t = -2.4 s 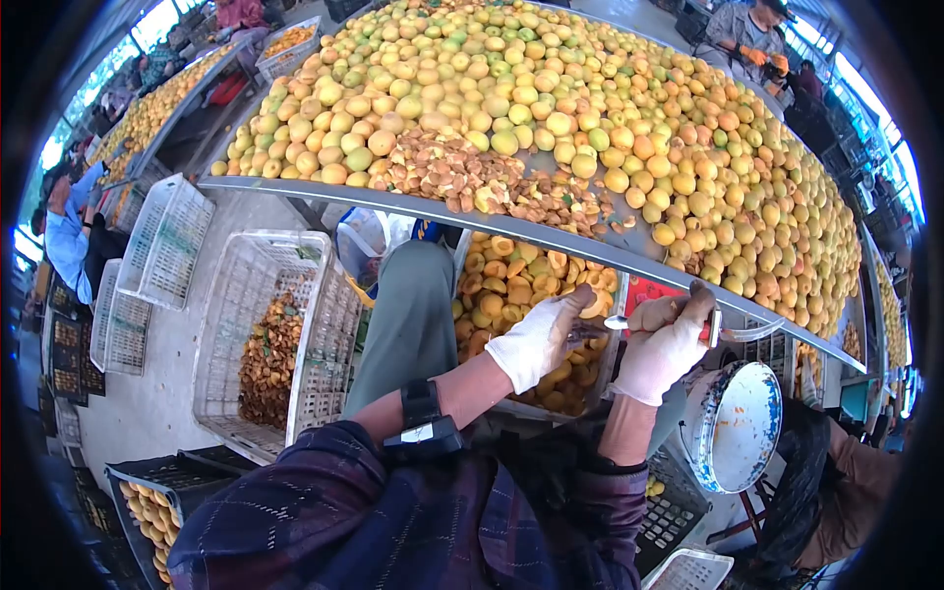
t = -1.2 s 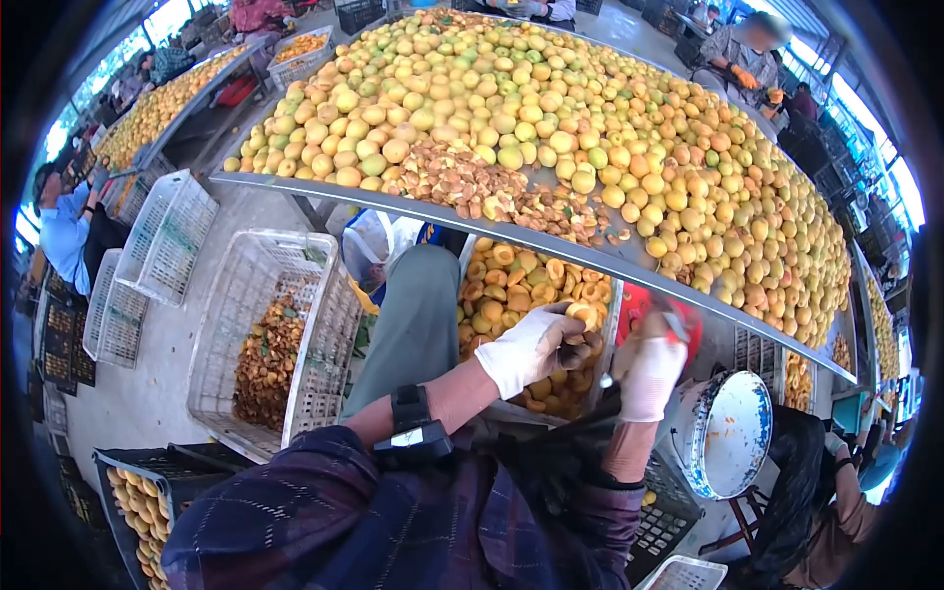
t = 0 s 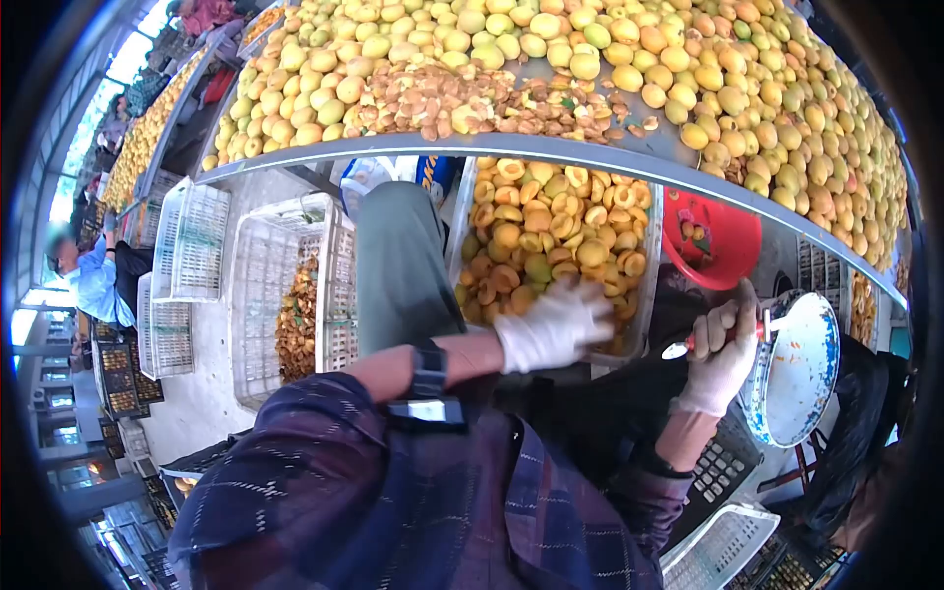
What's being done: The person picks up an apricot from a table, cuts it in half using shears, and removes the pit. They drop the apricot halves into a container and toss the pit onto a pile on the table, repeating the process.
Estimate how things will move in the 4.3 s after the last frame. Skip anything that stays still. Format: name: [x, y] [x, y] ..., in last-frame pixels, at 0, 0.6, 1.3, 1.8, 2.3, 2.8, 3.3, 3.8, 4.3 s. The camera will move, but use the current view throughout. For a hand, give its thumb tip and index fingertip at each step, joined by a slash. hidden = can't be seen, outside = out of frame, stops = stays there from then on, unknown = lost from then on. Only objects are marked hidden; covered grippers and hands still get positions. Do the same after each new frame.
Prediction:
red-handled curved knife: [749, 327] [744, 316] [768, 282] [751, 266] [690, 272] [710, 304] [664, 296] [656, 330] [643, 337]
yellow apricot: [693, 136] [693, 136] [693, 136] [713, 161] [651, 219] [639, 230] [635, 245] [633, 286] [633, 303]
left hand: [580, 338]/[602, 323] [556, 246]/[559, 214] [691, 129]/[695, 111] [721, 186]/[723, 150] [658, 241]/[668, 211] [617, 231]/[654, 208] [608, 235]/[664, 226] [630, 309]/[659, 270] [637, 326]/[655, 288]
right hand: [752, 299]/[742, 277] [744, 289]/[730, 266] [764, 260]/[754, 237] [733, 249]/[730, 225] [641, 261]/[686, 200] [652, 281]/[698, 230] [638, 316]/[645, 289] [634, 336]/[640, 311] [625, 341]/[629, 316]

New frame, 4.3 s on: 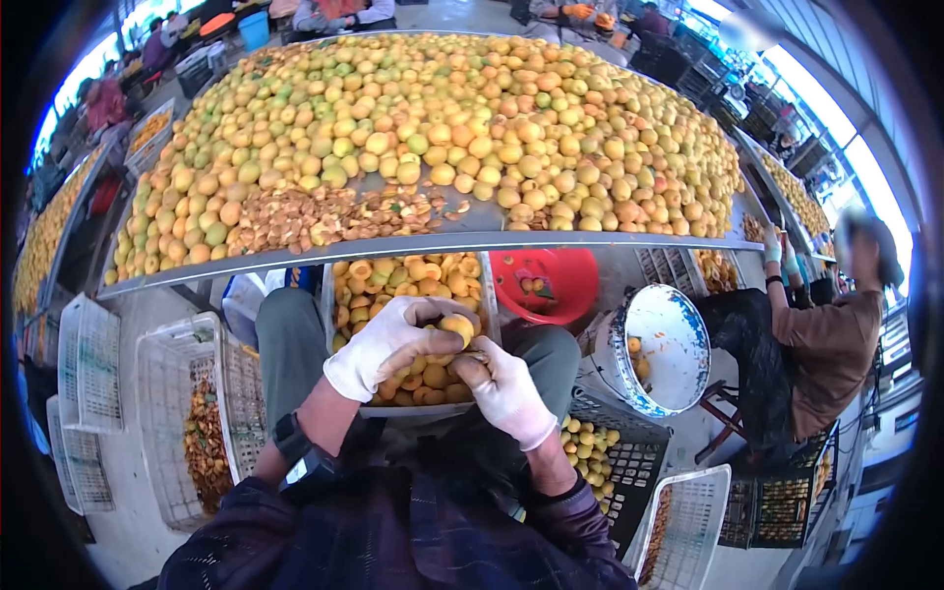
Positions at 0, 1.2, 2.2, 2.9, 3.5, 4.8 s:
red-handled curved knife: [475, 354] [590, 309] [512, 305] [521, 280] [551, 290] [486, 304]
yellow apricot: [456, 330] [465, 351] [443, 323] [437, 321] [427, 315] [442, 316]
left hand: [458, 340]/[470, 316] [457, 326]/[484, 338] [435, 313]/[444, 312] [406, 293]/[428, 305] [425, 320]/[441, 294] [427, 332]/[443, 280]
right hand: [461, 359]/[461, 344] [611, 291]/[565, 271] [494, 274]/[469, 274] [515, 248]/[483, 247] [545, 248]/[512, 240] [449, 310]/[451, 304]

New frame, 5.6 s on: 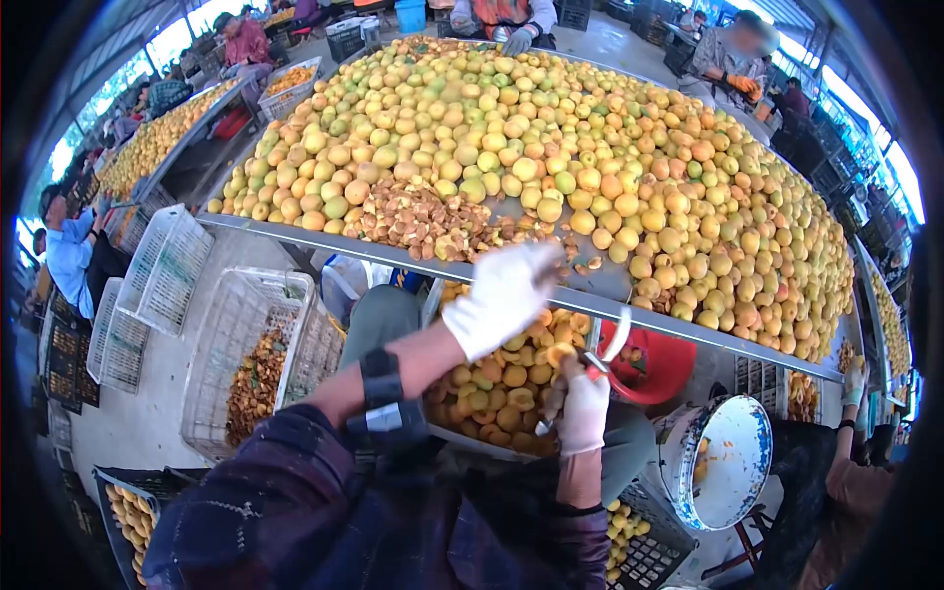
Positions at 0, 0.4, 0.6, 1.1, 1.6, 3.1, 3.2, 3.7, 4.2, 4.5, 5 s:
red-handled curved knife: [594, 367] [614, 367] [618, 364] [607, 366] [601, 380] [571, 428] [580, 426] [554, 442] [543, 456] [672, 447] [651, 445]
yellow apricot: [583, 221] [590, 216] [588, 219] [564, 300] [562, 354] [563, 403] [562, 413] [550, 418] [529, 426] [532, 417] [552, 463]
left hand: [550, 284]/[556, 264] [582, 225]/[593, 210] [582, 227]/[590, 211] [539, 282]/[568, 294] [544, 337]/[578, 329] [551, 406]/[579, 400] [549, 408]/[583, 406] [544, 428]/[568, 409] [508, 461]/[550, 404] [531, 410]/[557, 408] [557, 450]/[572, 446]
right hand: [569, 359]/[568, 358] [590, 361]/[592, 348] [597, 358]/[596, 346] [597, 370]/[595, 361] [565, 368]/[584, 341] [565, 433]/[554, 426] [563, 439]/[555, 429] [547, 450]/[530, 443] [529, 467]/[527, 459] [702, 429]/[658, 409] [679, 437]/[643, 418]

